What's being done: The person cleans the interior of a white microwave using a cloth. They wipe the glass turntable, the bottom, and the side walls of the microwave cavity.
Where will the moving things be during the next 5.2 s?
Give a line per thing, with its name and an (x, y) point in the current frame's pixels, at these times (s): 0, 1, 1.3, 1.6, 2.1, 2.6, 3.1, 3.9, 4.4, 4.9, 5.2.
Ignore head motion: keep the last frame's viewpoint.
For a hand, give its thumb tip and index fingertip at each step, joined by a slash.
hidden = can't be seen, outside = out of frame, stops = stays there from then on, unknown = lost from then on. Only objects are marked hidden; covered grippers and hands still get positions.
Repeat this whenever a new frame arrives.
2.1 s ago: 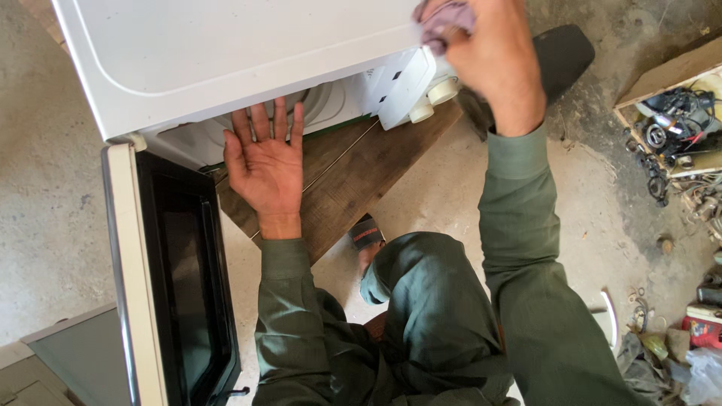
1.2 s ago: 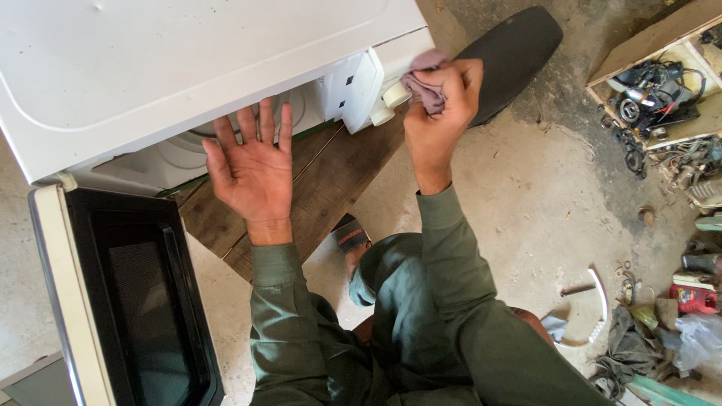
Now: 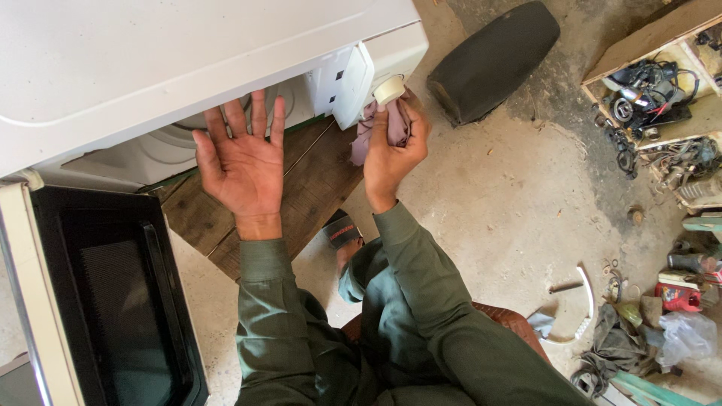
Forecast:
mauve cleaning cloth: (377, 131) (353, 137) (347, 139) (350, 147) (360, 144) (355, 140) (333, 144) (337, 125) (358, 100) (346, 122) (354, 100)
left hand: (194, 137)/(210, 98) (188, 142)/(211, 101) (186, 145)/(209, 101) (186, 146)/(206, 102) (183, 143)/(205, 99) (192, 135)/(212, 92) (231, 122)/(256, 93) (329, 130)/(316, 114) (381, 117)/(362, 96) (352, 127)/(349, 115) (371, 114)/(357, 91)
right hand: (384, 110)/(397, 97) (354, 109)/(370, 122) (341, 120)/(355, 129) (343, 131)/(354, 129) (375, 120)/(383, 112) (363, 131)/(392, 104) (349, 125)/(342, 116) (430, 96)/(402, 122) (422, 90)/(397, 88) (420, 90)/(395, 83) (420, 89)/(397, 96)

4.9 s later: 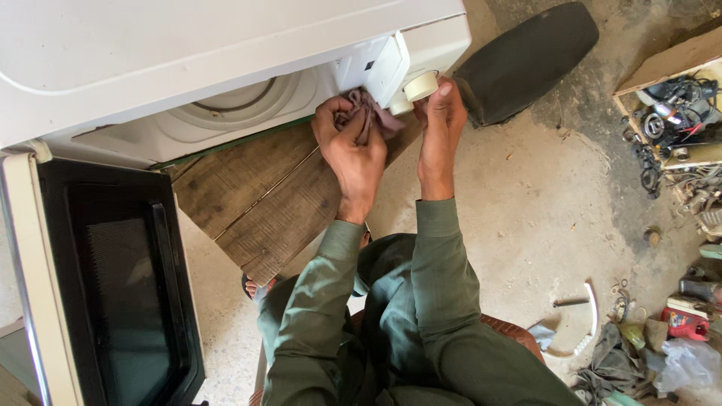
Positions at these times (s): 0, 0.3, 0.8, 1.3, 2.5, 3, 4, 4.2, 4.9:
mauve cleaning cloth: (365, 116) (378, 94) (365, 117) (374, 100) (368, 112) (369, 111) (378, 95) (373, 104) (363, 121)
left hand: (370, 121)/(369, 109) (393, 110)/(382, 85) (372, 119)/(369, 106) (384, 110)/(378, 88) (378, 118)/(374, 103) (379, 118)/(373, 102) (387, 106)/(379, 90) (383, 114)/(376, 94) (377, 128)/(364, 118)

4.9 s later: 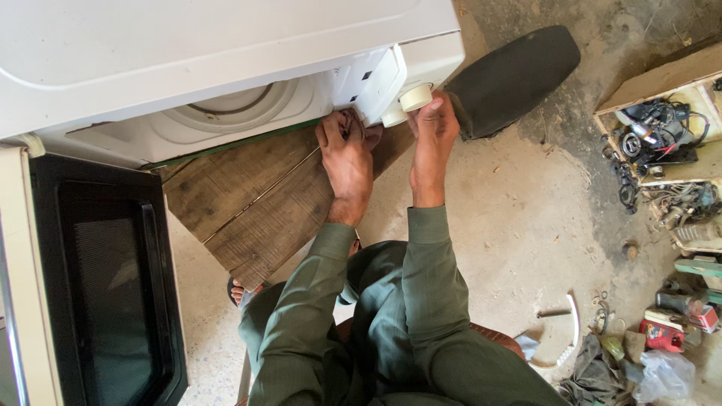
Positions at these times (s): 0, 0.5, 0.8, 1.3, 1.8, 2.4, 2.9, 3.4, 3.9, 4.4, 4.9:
mauve cleaning cloth: (357, 126) (361, 119) (358, 123) (359, 122) (388, 89) (390, 92) (396, 78) (392, 99) (406, 72) (408, 88) (371, 136)
left hand: (370, 133)/(358, 123) (374, 129)/(364, 116) (371, 136)/(362, 122) (373, 131)/(362, 111) (397, 98)/(390, 75) (396, 95)/(389, 73) (395, 72)/(387, 59) (386, 87)/(381, 78) (387, 51)/(378, 100) (396, 70)/(391, 88) (369, 121)/(364, 127)

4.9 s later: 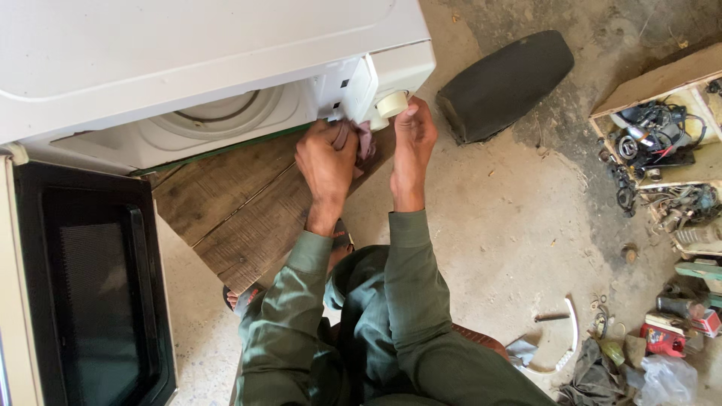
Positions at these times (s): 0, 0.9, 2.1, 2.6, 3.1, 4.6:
mauve cleaning cloth: (354, 142) (378, 96) (353, 101) (343, 93) (352, 83) (327, 131)
left hand: (352, 128)/(347, 134) (379, 110)/(371, 105) (378, 112)/(358, 103) (347, 88)/(337, 75) (361, 87)/(352, 77) (329, 149)/(328, 141)

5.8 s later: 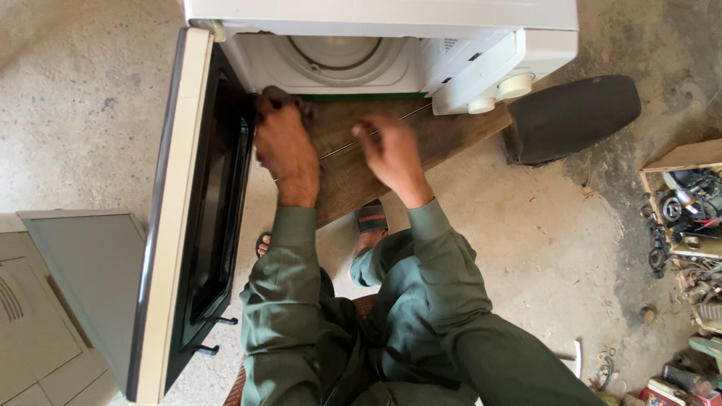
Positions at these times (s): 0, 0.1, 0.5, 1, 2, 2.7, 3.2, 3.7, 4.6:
mauve cleaning cloth: (282, 108) (303, 109) (332, 127) (313, 114) (272, 160) (313, 273) (315, 158) (298, 174) (274, 217)
cream and black microwave door: (194, 212) (194, 212) (194, 212) (194, 212) (243, 218) (264, 214) (303, 185) (255, 188) (251, 203)
left hand: (284, 122)/(279, 111) (304, 107)/(298, 92) (330, 135)/(325, 129) (323, 170)/(309, 137) (226, 350)/(202, 306) (287, 343)/(240, 297) (376, 309)/(319, 257) (190, 137)/(213, 118) (201, 133)/(234, 120)
right hand: (360, 126)/(365, 116) (347, 128)/(349, 106) (345, 130)/(340, 115) (325, 110)/(326, 95) (271, 158)/(275, 136) (295, 258)/(301, 250) (319, 169)/(308, 170) (295, 173)/(285, 149) (279, 214)/(265, 205)

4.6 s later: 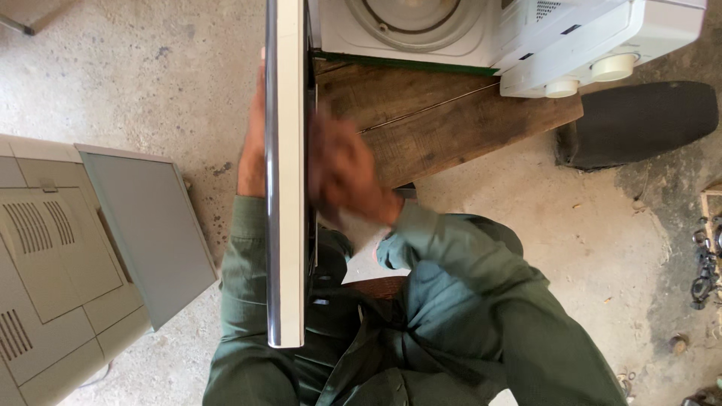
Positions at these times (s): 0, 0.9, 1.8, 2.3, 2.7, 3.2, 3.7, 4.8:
mauve cleaning cloth: (325, 167) (325, 206) (309, 53) (305, 12) (290, 145) (303, 7) (331, 44) (323, 68)
cream and black microwave door: (290, 160) (300, 153) (296, 156) (295, 160) (294, 151) (295, 145) (297, 148) (291, 150)
left hand: (262, 72)/(294, 67) (263, 62)/(283, 47) (259, 90)/(272, 24) (254, 86)/(267, 31) (257, 83)/(264, 21) (248, 73)/(272, 8) (253, 86)/(275, 17) (252, 80)/(270, 17)
right hand: (328, 166)/(320, 151) (314, 208)/(319, 198) (304, 102)/(310, 90) (306, 47)/(313, 40) (287, 187)/(282, 174) (310, 2)/outside (313, 72)/(324, 34) (319, 82)/(317, 38)

